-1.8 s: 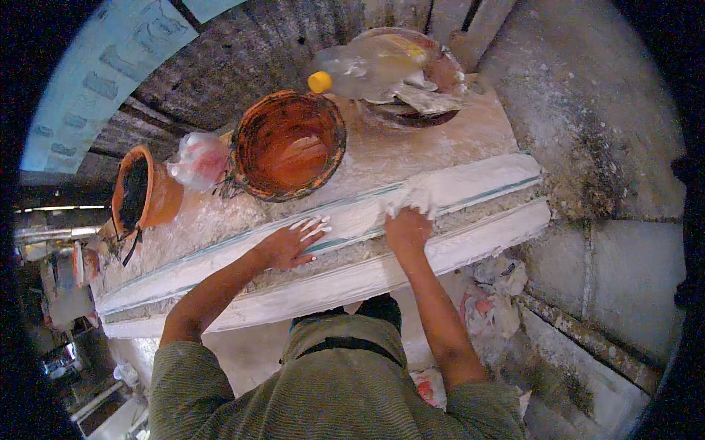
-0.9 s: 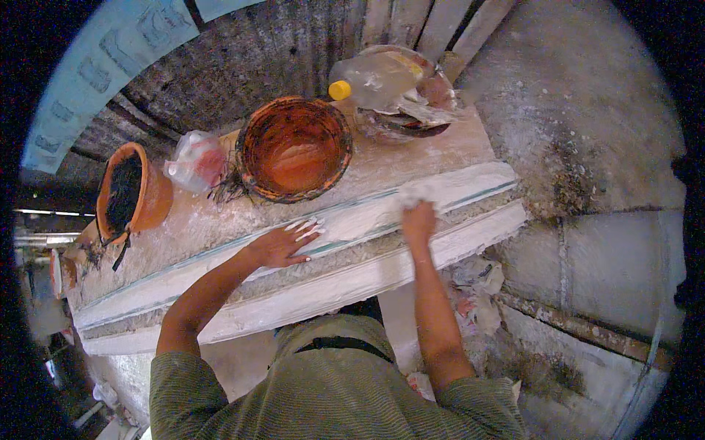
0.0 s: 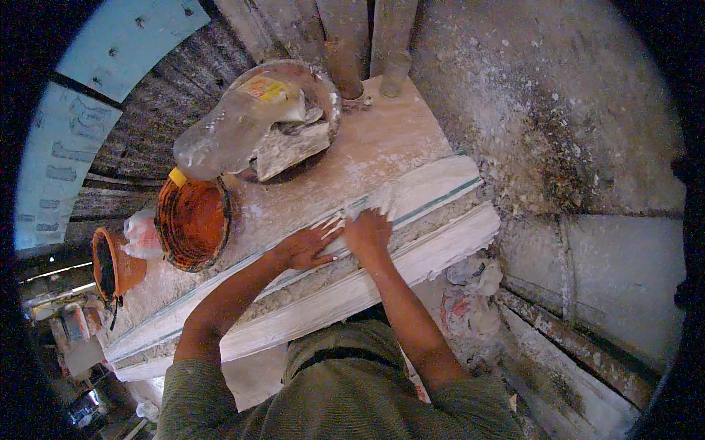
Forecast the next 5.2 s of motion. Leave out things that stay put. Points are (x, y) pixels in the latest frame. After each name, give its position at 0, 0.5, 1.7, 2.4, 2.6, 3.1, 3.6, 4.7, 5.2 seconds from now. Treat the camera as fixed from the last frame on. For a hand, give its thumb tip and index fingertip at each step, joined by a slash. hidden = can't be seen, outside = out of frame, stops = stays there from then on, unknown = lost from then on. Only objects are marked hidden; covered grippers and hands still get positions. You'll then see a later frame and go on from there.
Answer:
left hand: (334, 259)/(342, 228) (343, 278)/(350, 249) (299, 276)/(304, 244) (335, 282)/(342, 252) (265, 312)/(269, 286) (188, 339)/(185, 318) (186, 330)/(187, 309) (203, 329)/(208, 313) (299, 280)/(310, 263)
right hand: (353, 218)/(371, 214) (450, 167)/(459, 170) (352, 209)/(376, 207) (396, 203)/(419, 200) (323, 252)/(345, 240) (213, 334)/(222, 319) (206, 330)/(214, 317) (226, 283)/(245, 277) (394, 199)/(403, 195)

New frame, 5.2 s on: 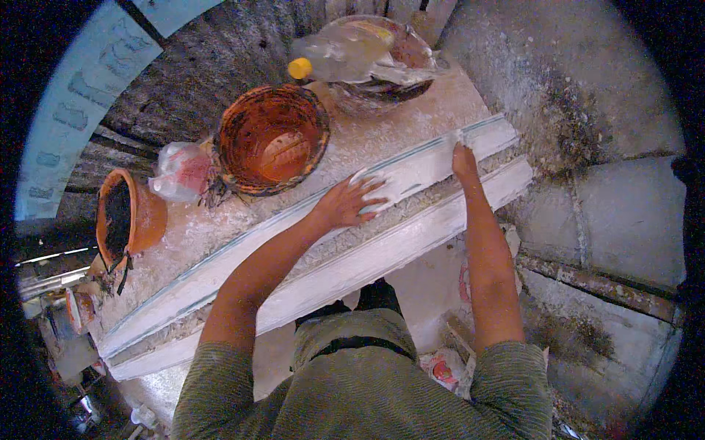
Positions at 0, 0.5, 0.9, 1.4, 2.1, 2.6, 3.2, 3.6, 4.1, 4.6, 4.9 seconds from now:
left hand: (376, 216)/(387, 199) (341, 243)/(350, 223) (436, 185)/(444, 169) (486, 161)/(486, 145) (454, 187)/(452, 164) (432, 193)/(437, 176) (380, 212)/(355, 191) (256, 295)/(233, 286) (168, 341)/(160, 334) (127, 360)/(127, 357) (114, 369)/(115, 366)
right hand: (451, 149)/(455, 148) (359, 225)/(374, 224) (456, 152)/(464, 162) (498, 144)/(501, 150) (464, 168)/(472, 160) (443, 157)/(449, 153) (427, 201)/(425, 173) (297, 237)/(288, 221) (187, 291)/(179, 278) (139, 332)/(135, 323) (126, 342)/(123, 332)

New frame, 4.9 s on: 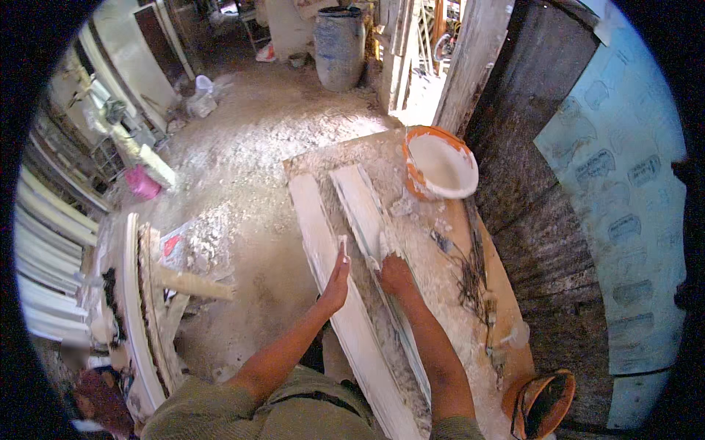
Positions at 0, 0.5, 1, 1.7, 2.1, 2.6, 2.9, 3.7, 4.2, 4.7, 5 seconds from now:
left hand: (346, 258)/(341, 242) (316, 173)/(312, 169) (356, 206)/(351, 197) (434, 437)/(431, 416) outside outside outside outside outside outside outside
right hand: (375, 272)/(387, 264) (340, 192)/(350, 189) (371, 276)/(378, 263) outside outside outside outside outside outside outside outside

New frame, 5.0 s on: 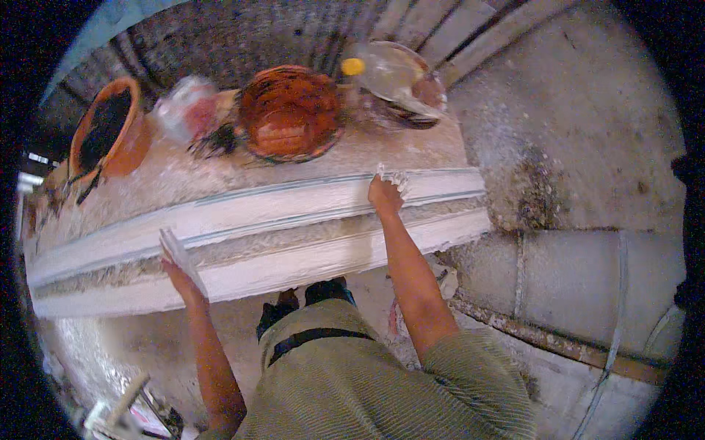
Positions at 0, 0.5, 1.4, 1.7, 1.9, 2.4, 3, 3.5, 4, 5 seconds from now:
left hand: (163, 260)/(164, 239) (236, 246)/(228, 226) (149, 343)/(155, 323) (120, 349)/(124, 330) (104, 342)/(109, 324) (74, 319)/(79, 305) (56, 312)/(62, 299) (52, 349)/(55, 336) unknown
right hand: (379, 176)/(388, 186) (458, 180)/(461, 176) (188, 261)/(187, 231) (117, 251)/(133, 240) (119, 236)/(138, 234) (251, 214)/(265, 205) (96, 263)/(99, 244) (40, 288)/(41, 279) unknown

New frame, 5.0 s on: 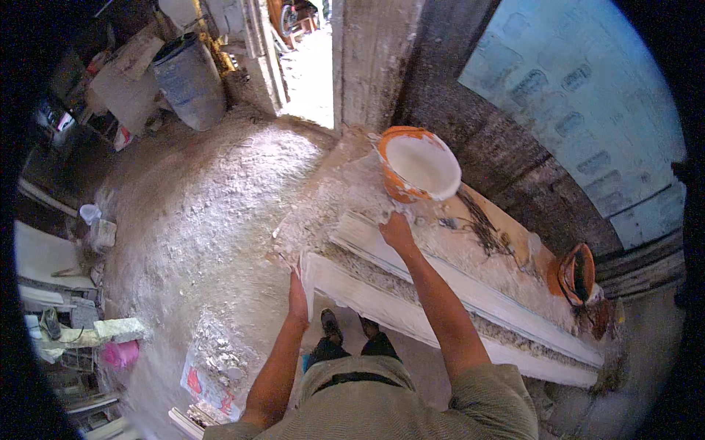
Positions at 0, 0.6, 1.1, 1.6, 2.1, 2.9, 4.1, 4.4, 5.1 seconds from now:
small translucent plastic scraper: hidden (365, 147) (309, 266) (310, 266) (354, 291) (471, 341) (559, 365) (573, 369) (592, 374)
left hand: (292, 270)/(305, 265) (268, 287)/(274, 274) (298, 276)/(294, 272) (301, 280)/(299, 274) (347, 302)/(345, 297) (466, 350)/(462, 345) (558, 372)/(555, 370) (570, 376)/(567, 374) (590, 380)/(587, 378)
right hand: (381, 226)/(391, 221) (362, 166)/(369, 161) (320, 257)/(314, 248) (319, 259)/(323, 247) (363, 282)/(360, 274) (478, 335)/(475, 328) (563, 361)/(561, 356) (577, 366)/(576, 361) (596, 372)/(595, 368)

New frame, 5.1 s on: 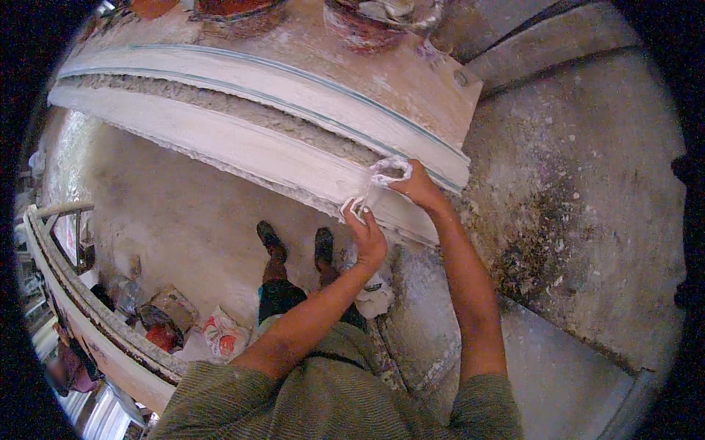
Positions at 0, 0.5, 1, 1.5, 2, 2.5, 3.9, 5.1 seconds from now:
small translucent plastic scraper: (371, 189) (433, 223) (449, 233) (491, 241) (289, 136) (235, 148) (68, 155) (72, 101)
left hand: (368, 210)/(355, 199) (425, 239)/(416, 225) (444, 263)/(444, 240) (478, 244)/(470, 229) (274, 161)/(268, 151) (228, 179)/(227, 168) (62, 169)/(68, 169) (66, 114)/(68, 110)
right hand: (386, 183)/(384, 170) (445, 219)/(448, 203) (442, 247)/(442, 239) (461, 249)/(455, 242) (464, 233)/(457, 227) (362, 197)/(368, 183) (107, 116)/(114, 105) (129, 125)/(135, 108)

